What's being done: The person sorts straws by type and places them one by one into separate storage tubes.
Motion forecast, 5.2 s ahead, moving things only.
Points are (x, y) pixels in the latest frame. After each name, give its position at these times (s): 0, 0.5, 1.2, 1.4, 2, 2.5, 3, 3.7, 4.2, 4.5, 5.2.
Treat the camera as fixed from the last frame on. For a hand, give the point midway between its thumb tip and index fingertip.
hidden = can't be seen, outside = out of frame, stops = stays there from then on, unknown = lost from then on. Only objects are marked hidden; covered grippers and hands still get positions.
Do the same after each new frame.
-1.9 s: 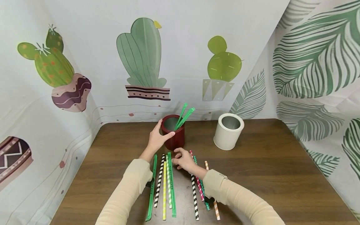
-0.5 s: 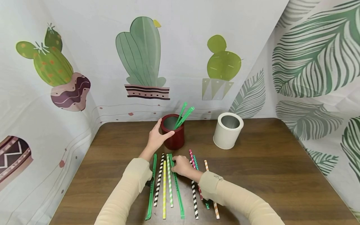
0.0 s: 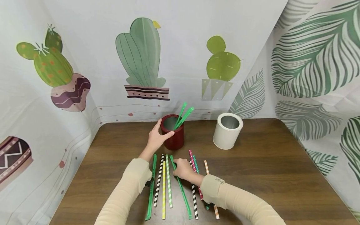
green wrapped straw: (181, 187) (180, 183) (183, 168) (185, 161) (191, 138) (195, 119) (200, 107) (196, 110) (190, 117) (189, 117) (183, 119)
right hand: (174, 167) (175, 162) (183, 148) (187, 143) (196, 122) (204, 105) (211, 95) (207, 102) (197, 114) (193, 116) (185, 119)

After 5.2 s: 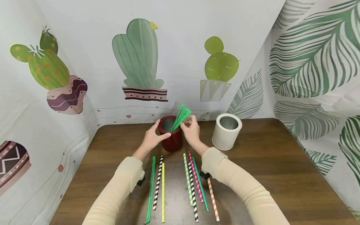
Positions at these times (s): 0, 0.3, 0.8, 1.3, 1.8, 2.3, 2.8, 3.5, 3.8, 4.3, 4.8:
green wrapped straw: (151, 189) (151, 189) (151, 189) (151, 189) (151, 189) (151, 189) (154, 189) (169, 186) (171, 185) (171, 185) (163, 190)
black and white striped straw: (158, 182) (158, 182) (158, 182) (158, 182) (158, 182) (157, 183) (159, 182) (173, 181) (176, 180) stops
yellow straw: (163, 193) (163, 193) (163, 193) (163, 193) (163, 193) (163, 193) (164, 192) (182, 189) (186, 188) stops
right hand: (184, 121) (184, 125) (177, 141) (170, 154) (163, 167) (153, 183) (154, 187) (165, 185) (167, 184) (163, 170) (157, 173)

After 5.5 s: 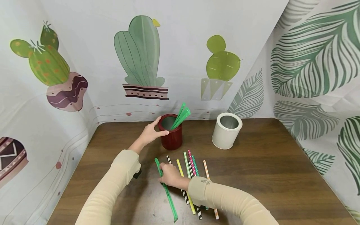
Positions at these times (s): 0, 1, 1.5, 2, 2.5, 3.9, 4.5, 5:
green wrapped straw: (167, 189) (174, 180) (180, 147) (188, 119) (195, 109) (181, 119) (182, 122) (182, 122)
right hand: (160, 176) (170, 165) (181, 136) (193, 109) (202, 107) (181, 123) (189, 129) (197, 133)

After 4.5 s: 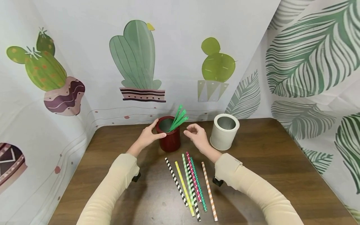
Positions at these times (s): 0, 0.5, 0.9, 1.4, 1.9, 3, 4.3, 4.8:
left hand: (162, 126) (162, 126) (158, 128) (152, 137) (155, 151) (168, 163) (171, 164) (180, 157)
right hand: (186, 131) (194, 134) (201, 135) (215, 128) (231, 122) (238, 123) stops

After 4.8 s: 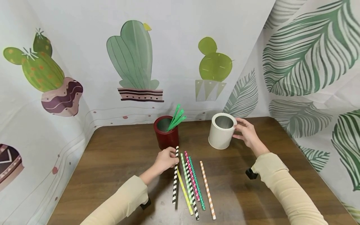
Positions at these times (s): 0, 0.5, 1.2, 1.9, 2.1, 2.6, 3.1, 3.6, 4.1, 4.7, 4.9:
black and white striped straw: (175, 175) (192, 155) (206, 119) (214, 108) (217, 111) (214, 117) (215, 119) stops
left hand: (178, 156) (191, 136) (199, 106) (209, 99) (211, 103) (212, 110) (214, 116) (213, 118) (206, 123) (193, 139) (189, 144)

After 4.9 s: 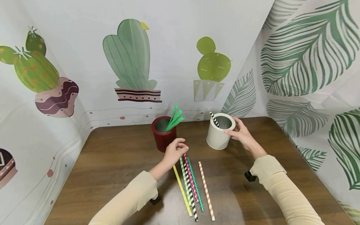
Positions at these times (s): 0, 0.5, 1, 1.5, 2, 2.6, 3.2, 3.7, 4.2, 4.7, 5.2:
yellow straw: (182, 189) (182, 189) (182, 189) (182, 188) (174, 189) (174, 186) (189, 174) (200, 155) (209, 129) (211, 110) (212, 106)
left hand: (188, 144) (180, 154) (177, 164) (177, 169) (177, 169) (178, 165) (193, 152) (200, 134) (203, 112) (201, 96) (203, 97)

